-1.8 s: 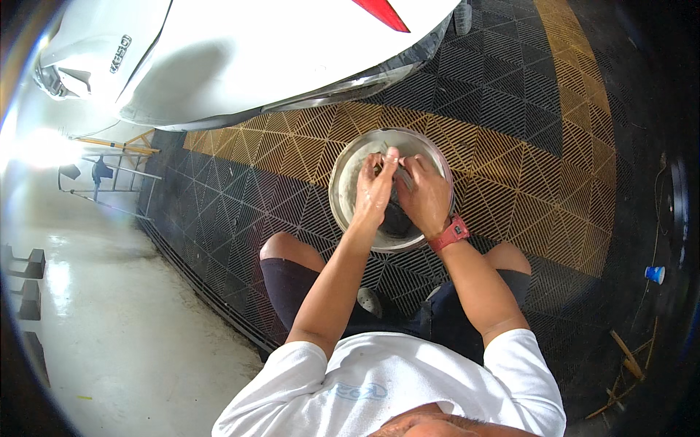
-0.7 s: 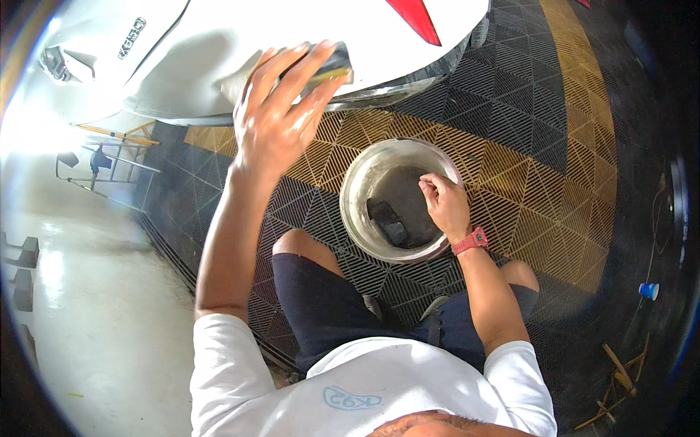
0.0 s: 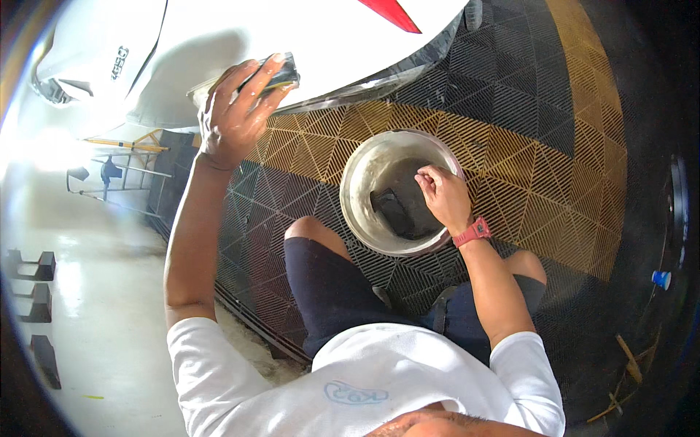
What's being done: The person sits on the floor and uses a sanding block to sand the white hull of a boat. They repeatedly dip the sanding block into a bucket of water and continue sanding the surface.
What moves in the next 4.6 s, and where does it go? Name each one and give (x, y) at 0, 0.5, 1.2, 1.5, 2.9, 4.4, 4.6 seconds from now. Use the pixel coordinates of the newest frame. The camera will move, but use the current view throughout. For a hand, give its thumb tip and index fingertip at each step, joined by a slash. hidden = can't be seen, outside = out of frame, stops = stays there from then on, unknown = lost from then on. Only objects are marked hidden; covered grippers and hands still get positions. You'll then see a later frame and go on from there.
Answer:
dark sandpaper sheet with yellow backing: (278, 73) (270, 80) (282, 71) (330, 45) (374, 53) (418, 62) (413, 49)
left hand: (279, 90)/(302, 77) (283, 89)/(299, 74) (293, 83)/(316, 67) (314, 69)/(346, 54) (384, 194)/(380, 188) (382, 195)/(381, 192) (380, 197)/(380, 194)
right hand: (418, 178)/(423, 173) (417, 179)/(421, 175) (417, 180)/(422, 175) (420, 178)/(426, 171) (386, 64)/(358, 54) (417, 69)/(403, 57) (412, 65)/(390, 50)

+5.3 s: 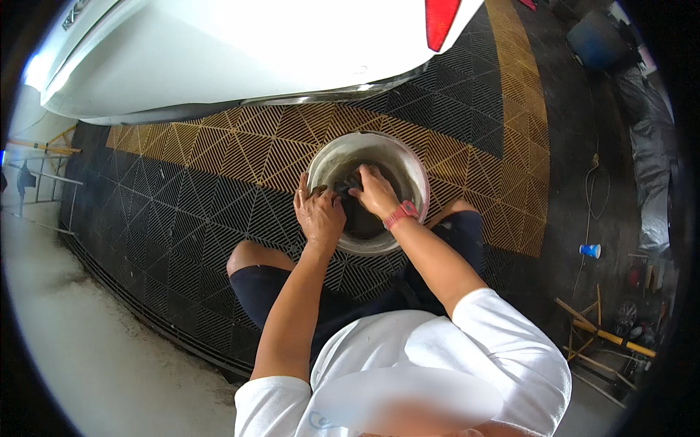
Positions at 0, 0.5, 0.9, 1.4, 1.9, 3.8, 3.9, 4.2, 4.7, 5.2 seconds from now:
dark sandpaper sheet with yellow backing: (350, 184) (355, 181) (360, 177) (398, 38) (418, 67) (383, 192) (383, 189) (340, 174) (369, 183) (363, 179)
flat grey sanding block: hidden hidden hidden hidden hidden (396, 223) (397, 222) (394, 203) (388, 212) (368, 191)
left hand: (336, 201)/(333, 195) (338, 200)/(335, 194) (338, 197)/(335, 189) (333, 198)/(332, 195) (335, 199)/(335, 197) (382, 214)/(375, 181) (384, 215)/(378, 182) (329, 186)/(334, 175) (359, 197)/(341, 178) (365, 201)/(363, 181)
right hand: (353, 192)/(360, 175) (371, 204)/(372, 199) (368, 196)/(364, 171) (399, 67)/(402, 45) (412, 73)/(405, 62) (425, 174)/(392, 169) (425, 175)/(391, 171) (423, 178)/(391, 184) (385, 197)/(388, 178) (375, 197)/(373, 184)

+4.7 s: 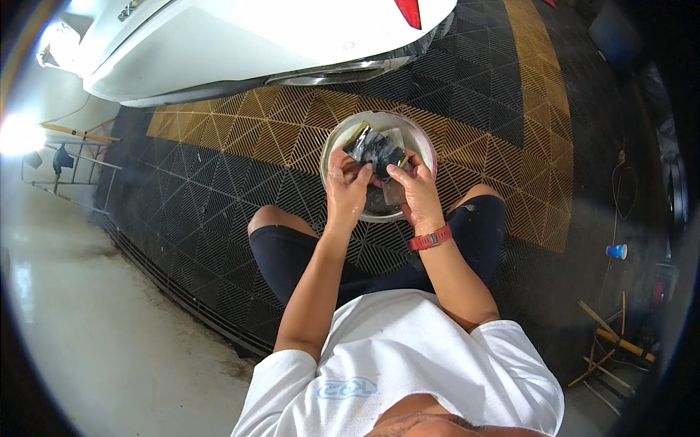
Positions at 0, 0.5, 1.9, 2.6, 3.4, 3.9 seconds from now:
dark sandpaper sheet with yellow backing: (375, 150) (369, 144) (380, 140) (405, 47) (379, 24) (395, 44)
flat grey sanding block: (393, 177) (373, 156) (392, 164) (415, 59) (387, 43) (404, 58)
left hand: (366, 162)/(351, 146) (368, 162)/(370, 149) (368, 168)/(353, 145) (362, 174)/(354, 171) stops
right hand: (389, 161)/(393, 148) (378, 159)/(379, 150) (390, 134)/(387, 139) (400, 57)/(401, 48) (367, 47)/(380, 25) (388, 61)/(396, 42)

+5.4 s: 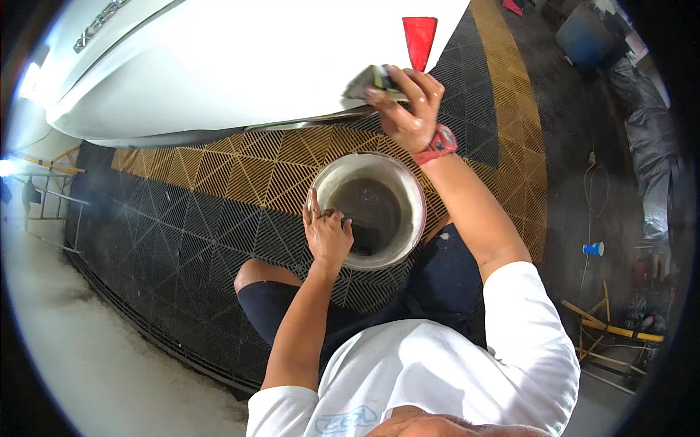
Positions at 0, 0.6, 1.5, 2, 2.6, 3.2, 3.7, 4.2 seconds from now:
dark sandpaper sheet with yellow backing: (373, 84) (386, 162) (343, 209) (384, 175) (374, 184) stops
left hand: (347, 221)/(340, 218) (345, 220)/(338, 215) (328, 200)/(327, 187) (340, 134)/(351, 99) (354, 155)/(368, 117) (189, 272)/(170, 271) (371, 383)/(399, 324) (409, 367)/(447, 325)
right hand: (380, 99)/(365, 95) (377, 177)/(384, 161) (361, 216)/(354, 209) (389, 176)/(387, 172) (377, 184)/(376, 185) (375, 202)/(380, 189) stops

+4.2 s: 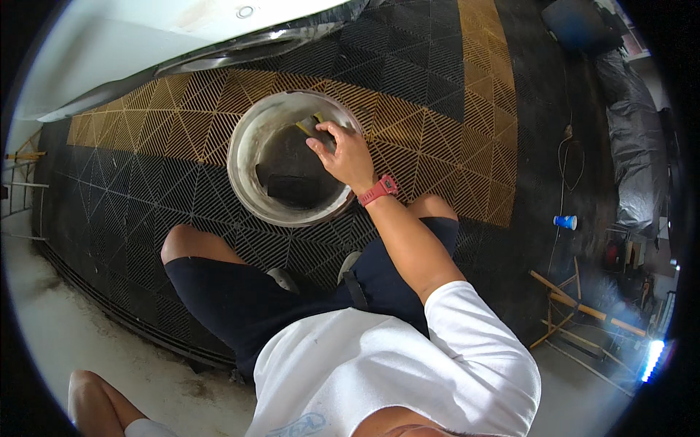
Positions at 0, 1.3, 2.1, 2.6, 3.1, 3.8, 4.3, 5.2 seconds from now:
dark sandpaper sheet with yellow backing: (312, 127) (293, 126) (282, 137) (250, 86) (201, 8) (225, 10) (209, 21) (180, 36)
flat grey sanding block: hidden (305, 140) (294, 164) hidden hidden hidden hidden hidden
left hand: (324, 358)/(370, 308) (285, 135)/(276, 127) (284, 126)/(293, 136) (313, 191)/(305, 178) (195, 34)/outside (204, 26)/(241, 6) (198, 39)/(225, 18) (186, 45)/(207, 27)
right hand: (307, 142)/(319, 129) (293, 159)/(301, 121) (302, 154)/(310, 122) (323, 140)/(327, 124) (317, 139)/(323, 129) stops

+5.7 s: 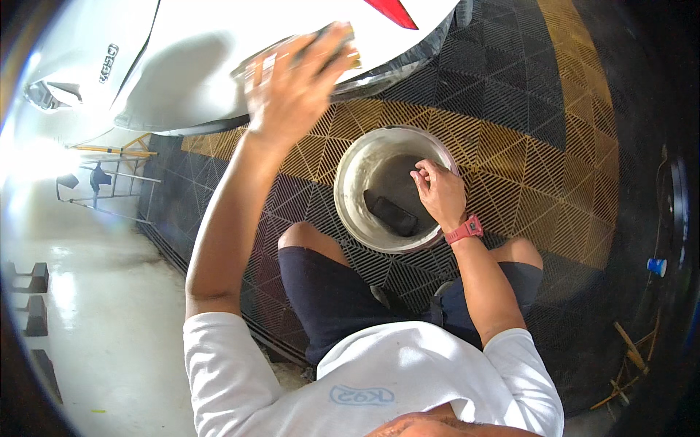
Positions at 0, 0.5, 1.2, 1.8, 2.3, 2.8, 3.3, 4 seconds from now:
dark sandpaper sheet with yellow backing: (337, 50) (357, 52) (337, 52) (324, 53) (332, 151) (397, 176) (352, 28) (349, 42)
left hand: (319, 71)/(343, 54) (350, 69)/(367, 51) (325, 75)/(346, 56) (310, 74)/(339, 55) (350, 154)/(327, 137) (372, 183)/(364, 159) (379, 188)/(377, 190) (378, 190)/(375, 197)
right hand: (415, 174)/(421, 168) (414, 172)/(420, 166) (416, 173)/(422, 167) (414, 174)/(421, 168) (400, 181)/(409, 164) (382, 189)/(399, 166) (357, 53)/(345, 40) (373, 61)/(349, 61)

